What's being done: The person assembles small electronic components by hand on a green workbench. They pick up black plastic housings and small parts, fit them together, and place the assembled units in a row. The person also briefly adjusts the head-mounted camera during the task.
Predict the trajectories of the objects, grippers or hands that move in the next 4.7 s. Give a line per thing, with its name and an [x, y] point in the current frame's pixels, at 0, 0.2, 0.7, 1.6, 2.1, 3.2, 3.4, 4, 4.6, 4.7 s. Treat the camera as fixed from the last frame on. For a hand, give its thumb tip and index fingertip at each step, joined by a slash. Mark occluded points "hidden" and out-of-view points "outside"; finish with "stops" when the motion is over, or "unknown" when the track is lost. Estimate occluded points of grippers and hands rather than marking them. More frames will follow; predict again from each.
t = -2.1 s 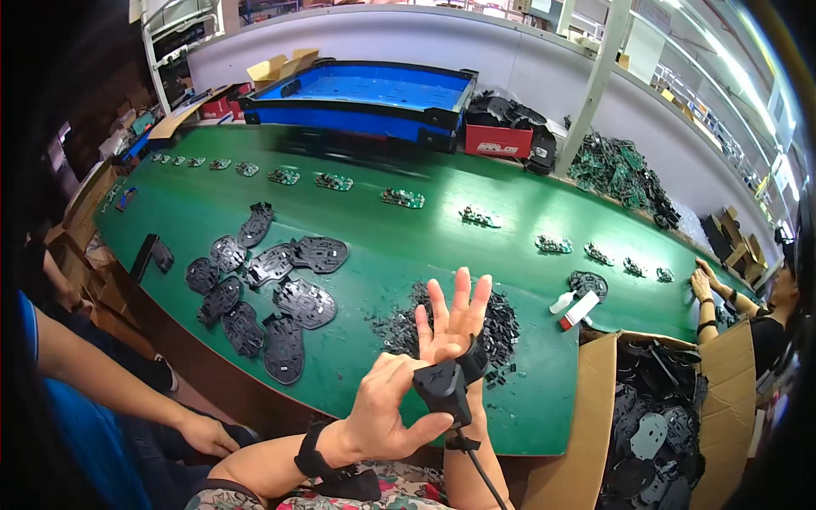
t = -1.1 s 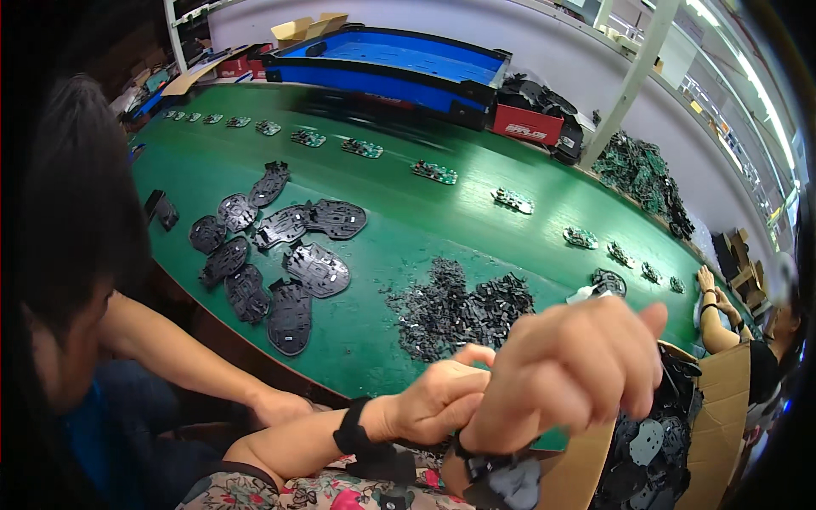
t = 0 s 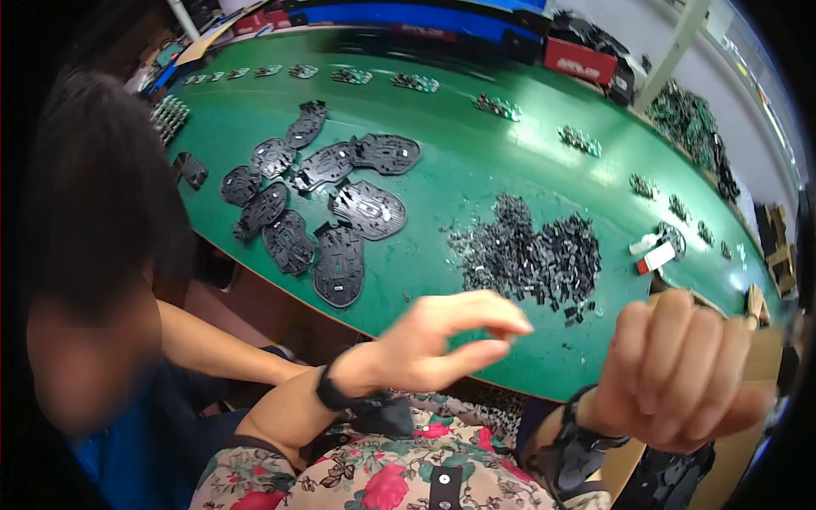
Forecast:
left hand: [503, 349]/[526, 327] [370, 387]/[390, 360] [342, 412]/[357, 380] [212, 249]/[238, 249] [310, 413]/[309, 398] [310, 361]/[303, 351] [353, 369]/[357, 366] [390, 387]/[390, 404] [177, 346]/[196, 356] [193, 345]/[211, 358]
right hand: [732, 384]/[668, 436] [579, 423]/[562, 429] [497, 508]/[505, 503] outside outside outside outside/[509, 503] [562, 396]/[557, 392] [664, 484]/[659, 472] [668, 485]/[664, 472]

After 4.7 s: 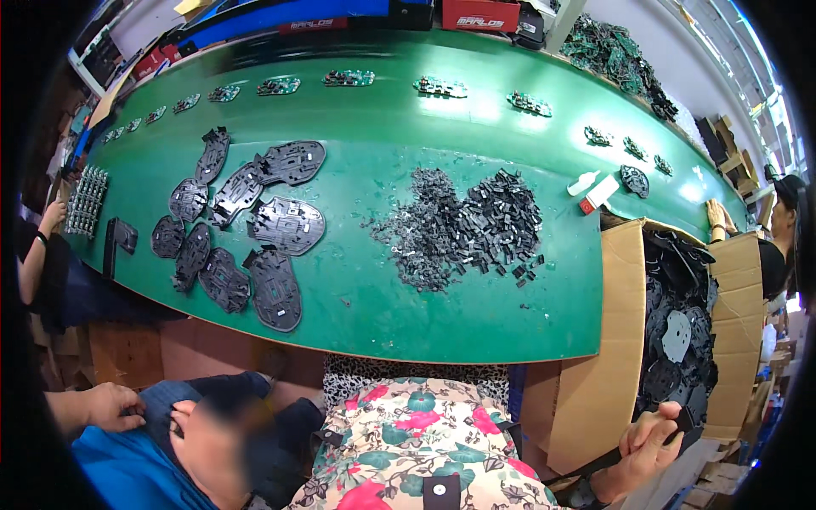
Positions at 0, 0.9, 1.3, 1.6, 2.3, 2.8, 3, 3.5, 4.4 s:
left hand: [176, 408]/[196, 415] [405, 393]/[405, 390] [412, 405]/[406, 399] [413, 416]/[408, 402] [381, 432]/[407, 409] [386, 442]/[406, 401] [377, 428]/[389, 392] [303, 229]/[306, 224] [462, 354]/[475, 289]
right hand: [671, 419]/[665, 406] [433, 412]/[431, 395] [434, 410]/[436, 397] [432, 416]/[436, 401] [541, 398]/[523, 361] [648, 265]/[619, 267] [667, 225]/[644, 223] [608, 178]/[619, 188] [667, 195]/[643, 200]

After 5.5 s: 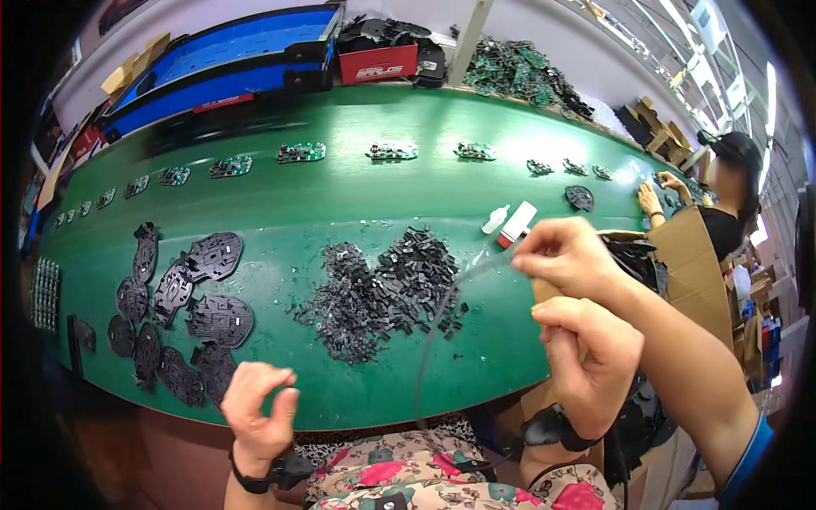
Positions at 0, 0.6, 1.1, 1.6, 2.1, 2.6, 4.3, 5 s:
left hand: [295, 388]/[287, 376] [467, 472]/[490, 463] [203, 407]/[201, 400] [263, 413]/[239, 394] [257, 423]/[241, 407] [255, 412]/[239, 399] [265, 415]/[244, 403] [264, 416]/[243, 402]
right hand: [545, 264]/[544, 258] outside [420, 393]/[416, 385] [390, 318]/[391, 309] [403, 275]/[407, 271] [353, 11]/[357, 15] [380, 338]/[366, 293] [404, 316]/[394, 296]

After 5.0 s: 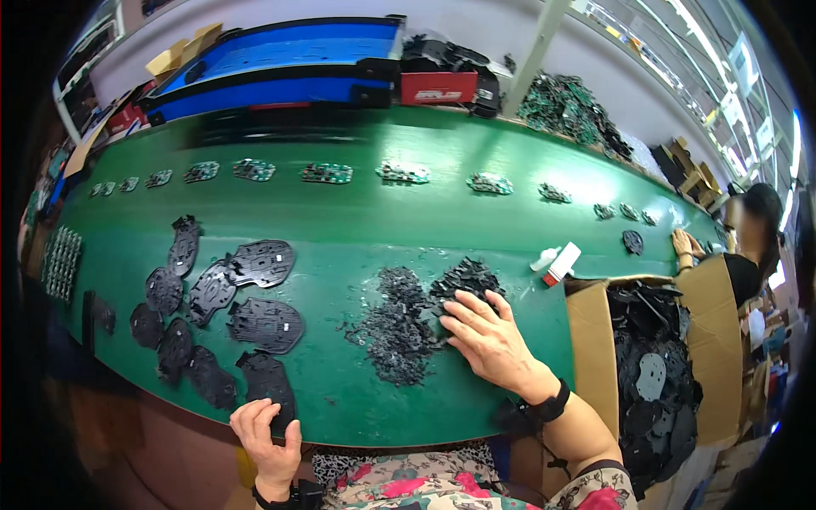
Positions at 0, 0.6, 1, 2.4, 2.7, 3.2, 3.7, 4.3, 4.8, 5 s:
small black plastic cap: hidden hidden hidden hidden hidden hidden hidden [444, 382] [414, 409] [404, 417]
left hand: [294, 425]/[275, 410] [282, 426]/[266, 411] [276, 427]/[265, 415] [329, 336]/[334, 332] [253, 367]/[261, 359] [334, 371]/[354, 381] [316, 418]/[344, 431] [301, 418]/[325, 424] [379, 365]/[420, 375] [398, 386]/[410, 394]
right hand: [452, 342]/[445, 322] [484, 289]/[485, 273] [579, 276]/[534, 288] [340, 483]/[333, 456] [323, 503]/[331, 489] [320, 509]/[344, 497] outside [446, 323]/[430, 371] [403, 418]/[419, 377] [689, 403]/[664, 331]

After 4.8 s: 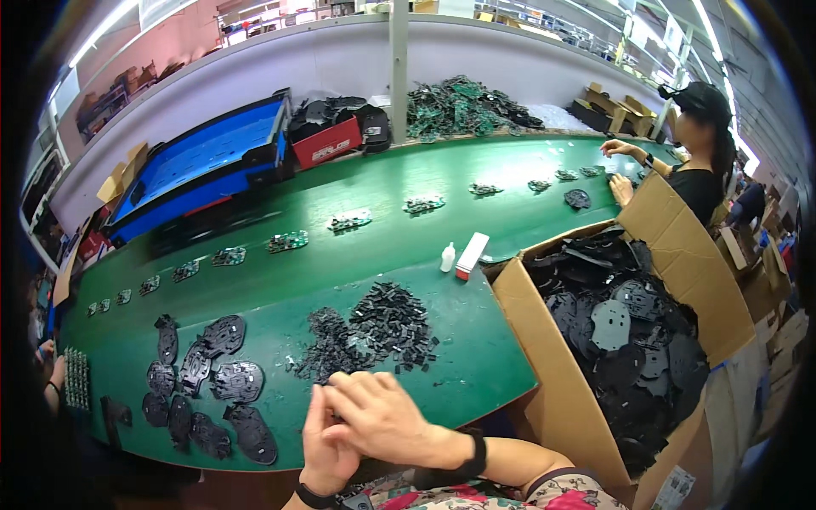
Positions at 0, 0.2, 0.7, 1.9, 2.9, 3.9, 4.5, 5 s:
small black plastic cap: [345, 419] [345, 428] hidden [68, 377] [82, 398] [231, 417] hidden hidden
left hand: [311, 390]/[346, 390] [330, 403]/[345, 409] [350, 438]/[352, 432] [82, 387]/[76, 284] [98, 425]/[83, 333] [312, 438]/[258, 360] [453, 427]/[428, 384] [457, 426]/[433, 409]
right hand: [330, 426]/[333, 390] [504, 363]/[448, 293] [759, 296]/[615, 141] [758, 386]/[526, 121] [741, 351]/[491, 105] [538, 227]/[415, 105] [376, 273]/[379, 234] [422, 295]/[401, 296]

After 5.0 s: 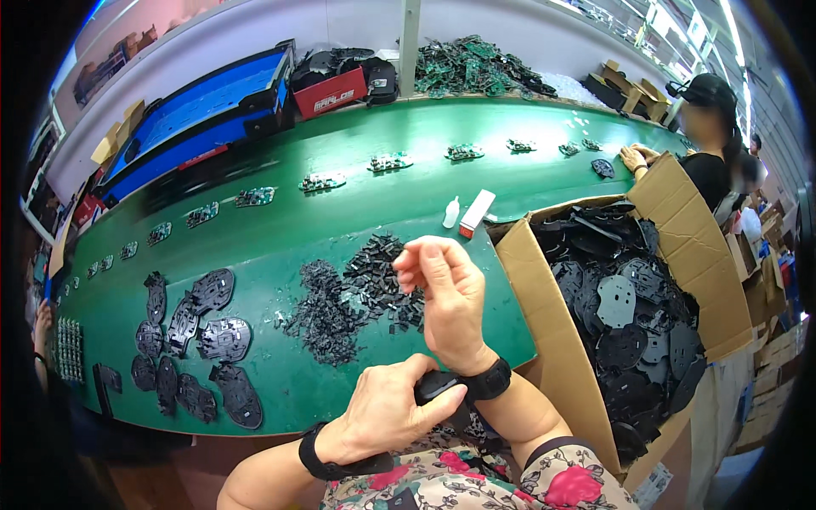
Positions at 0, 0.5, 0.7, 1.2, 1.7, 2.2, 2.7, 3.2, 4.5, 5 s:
small black plastic cap: hidden hidden hidden hidden hidden hidden hidden hidden [177, 400] [121, 375]
left hand: [457, 394]/[433, 374] [401, 373]/[374, 341] [358, 404]/[338, 371] [340, 434]/[307, 416] [302, 450]/[272, 437] [334, 431]/[295, 419] [415, 410]/[389, 409] [395, 460]/[385, 423] [159, 389]/[174, 383] [127, 369]/[117, 367]
right hand: [432, 247]/[408, 246] [282, 208]/[284, 215] [209, 306]/[213, 300] [185, 359]/[192, 356] [150, 366]/[152, 370] [179, 350]/[194, 361] [345, 291]/[320, 316] [295, 458]/[257, 377] [321, 316]/[331, 337] [334, 338]/[343, 349]

